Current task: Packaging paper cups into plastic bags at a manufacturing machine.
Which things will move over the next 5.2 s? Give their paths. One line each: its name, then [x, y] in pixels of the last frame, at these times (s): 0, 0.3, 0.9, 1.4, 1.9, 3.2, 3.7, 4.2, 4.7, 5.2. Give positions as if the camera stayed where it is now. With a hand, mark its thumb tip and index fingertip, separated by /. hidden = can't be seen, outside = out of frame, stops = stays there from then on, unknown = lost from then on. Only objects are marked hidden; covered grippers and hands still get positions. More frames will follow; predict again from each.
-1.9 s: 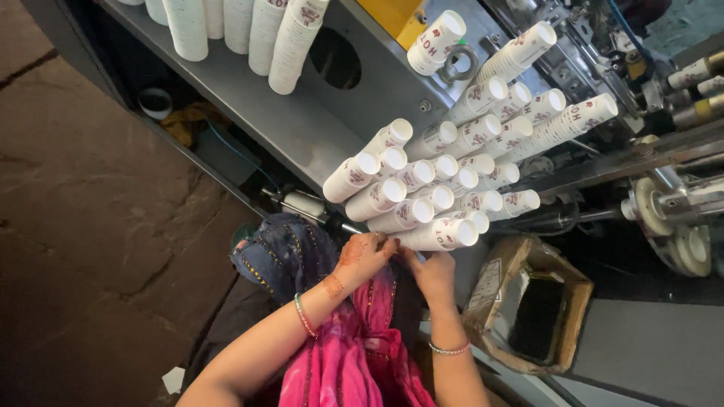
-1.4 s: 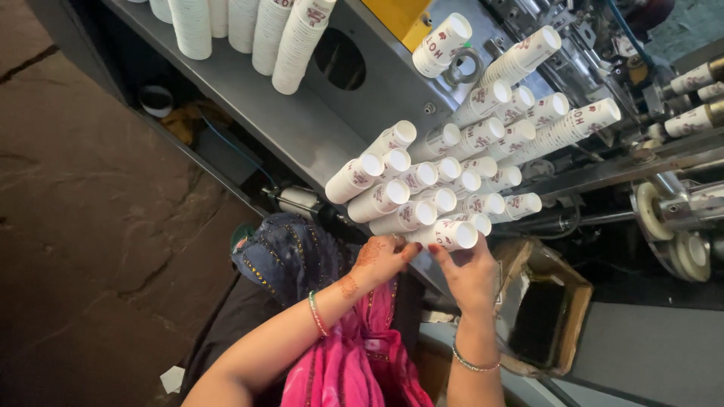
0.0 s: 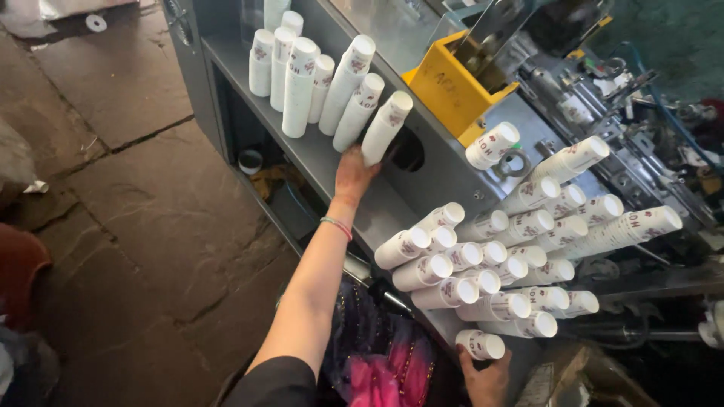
stack of white paper cups: [481, 344] [486, 348] outside hidden hidden hidden hidden hidden hidden hidden
tall stack of white paper cups: [386, 128] [377, 175] [490, 388] outside outside [525, 375] [513, 352] [510, 336] [573, 364] [476, 352]
left hand: [380, 165]/[365, 149] [365, 211]/[354, 191] [426, 392]/[438, 360] outside/[458, 374] [450, 391]/[463, 388] [484, 377]/[492, 350] [451, 351]/[447, 346] [460, 336]/[446, 339] [482, 343]/[473, 350] [438, 342]/[433, 340]
right hand: [461, 349]/[495, 346] [466, 351]/[496, 341] outside/[550, 374] outside/[512, 387] outside/[545, 391] [483, 378]/[505, 358] [495, 366]/[513, 340] [483, 345]/[504, 323] [524, 361]/[558, 347] [459, 359]/[470, 345]

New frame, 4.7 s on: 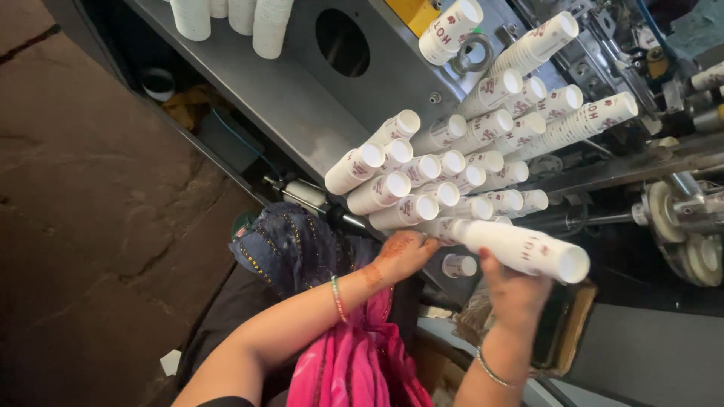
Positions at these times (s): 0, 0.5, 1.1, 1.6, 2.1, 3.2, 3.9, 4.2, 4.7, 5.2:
tall stack of white paper cups: [520, 249] [437, 253] [434, 235] [468, 238] [451, 230] stops
tall stack of white paper cups: [270, 28] [270, 28] [270, 28] [270, 28] [270, 28] [316, 52] [458, 294] [503, 255] [479, 237] [476, 227]
single white paper cup: [458, 266] [458, 266] [458, 266] [464, 266] [470, 266] outside [463, 17] stops
left hand: [437, 244]/[428, 251] [395, 250]/[391, 249] [363, 213]/[357, 211] [372, 235]/[369, 233] [357, 236]/[358, 233] [306, 94]/[294, 69] [408, 298]/[414, 274] [380, 234]/[380, 234] [406, 238]/[398, 240] [418, 236]/[413, 252]
right hand: [478, 255]/[508, 236] [417, 262]/[426, 247] [416, 256]/[428, 243] [446, 242]/[465, 227] [480, 268]/[492, 262] [464, 12]/outside [419, 306]/[430, 266] [450, 252]/[473, 223] [435, 243]/[463, 218] [430, 234]/[456, 220]

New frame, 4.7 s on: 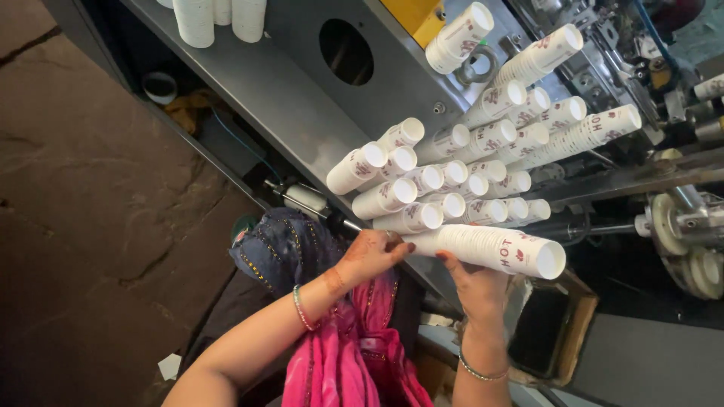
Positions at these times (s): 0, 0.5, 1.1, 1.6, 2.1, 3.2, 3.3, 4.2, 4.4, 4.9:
tall stack of white paper cups: [484, 249] [481, 238] [549, 306] [439, 249] [445, 241] [434, 240] stops
tall stack of white paper cups: [195, 23] [195, 23] [195, 23] [195, 23] [195, 23] [195, 23] [195, 23] [351, 256] [444, 299] [490, 282]
left hand: [410, 248]/[401, 249] [422, 246]/[417, 261] [422, 270]/[417, 268] [394, 263]/[394, 263] [417, 249]/[406, 256] [288, 150]/[287, 156] [241, 80]/[233, 79] [345, 265]/[346, 228] [401, 304]/[405, 271] [423, 278]/[415, 272]
right hand: [439, 254]/[467, 229] [435, 245]/[460, 231] [488, 298]/[519, 282] [413, 265]/[421, 247] [436, 261]/[443, 239] [436, 274]/[460, 264] [435, 270]/[457, 260] [455, 283]/[473, 262] [508, 333]/[527, 286] [465, 288]/[485, 267]

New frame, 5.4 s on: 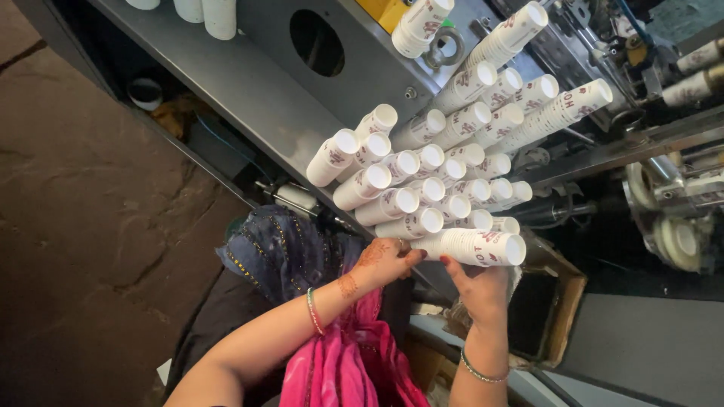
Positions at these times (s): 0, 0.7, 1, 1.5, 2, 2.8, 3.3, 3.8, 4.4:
tall stack of white paper cups: [467, 248] [455, 265] [454, 262] [456, 263] [456, 263] [457, 260] [456, 261] [456, 261] [437, 267]
short stack of white paper cups: [586, 99] [586, 99] [586, 99] [586, 99] [660, 128] [477, 260] [561, 242] [586, 100] [586, 100]
left hand: [423, 254]/[410, 265] [404, 259]/[402, 260] [407, 258]/[403, 262] [400, 266]/[395, 271] [397, 271]/[395, 275] [452, 270]/[433, 280] [446, 276]/[431, 288] [408, 285]/[398, 292] [433, 287]/[427, 268]
right hand: [444, 259]/[462, 239] [434, 273]/[449, 262] [434, 274]/[451, 264] [584, 151]/[614, 129] [631, 134]/[664, 121] [466, 271]/[484, 254] [542, 244]/[573, 231] [592, 122]/[607, 117] [421, 284]/[437, 268]

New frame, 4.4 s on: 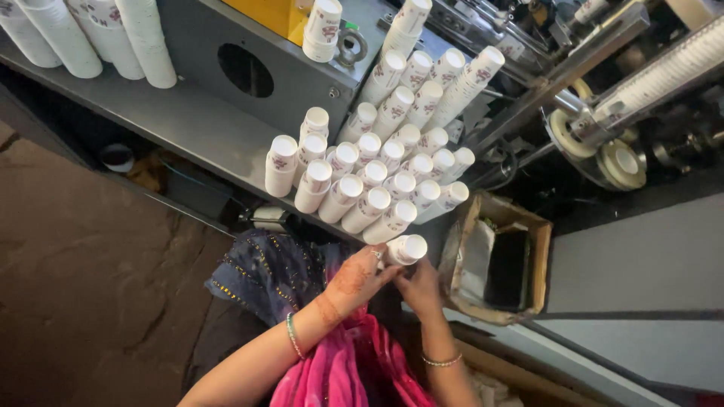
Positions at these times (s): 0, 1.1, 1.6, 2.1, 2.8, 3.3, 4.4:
tall stack of white paper cups: [403, 251] [405, 322] [413, 317] [403, 313] [420, 276] [404, 270] [411, 269]
left hand: [396, 268]/[388, 252] [394, 352]/[379, 309] [387, 350]/[377, 306] [383, 345]/[380, 298] [389, 298]/[389, 259] [394, 287]/[384, 253] [396, 287]/[387, 250]
right hand: [391, 270]/[403, 252] [408, 352]/[414, 307] [425, 347]/[424, 301] [420, 339]/[421, 292] [439, 292]/[440, 255] [409, 290]/[414, 248] [419, 286]/[426, 246]

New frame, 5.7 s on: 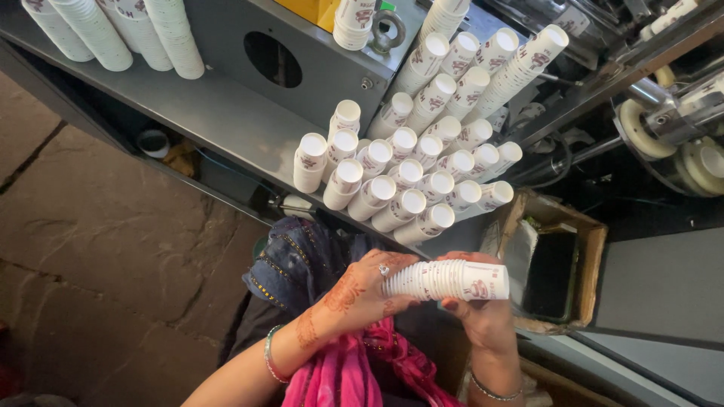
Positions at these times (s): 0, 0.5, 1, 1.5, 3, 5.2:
tall stack of white paper cups: [446, 280] [455, 282] [462, 283] [466, 289] [454, 265] hidden
left hand: [412, 304]/[415, 261] [417, 305]/[415, 261] [420, 309]/[414, 261] [415, 302]/[414, 259] [421, 256]/[427, 251] unknown
right hand: [445, 304]/[467, 258] [460, 306]/[477, 259] [457, 306]/[471, 257] [455, 306]/[474, 265] [433, 272]/[455, 255] outside

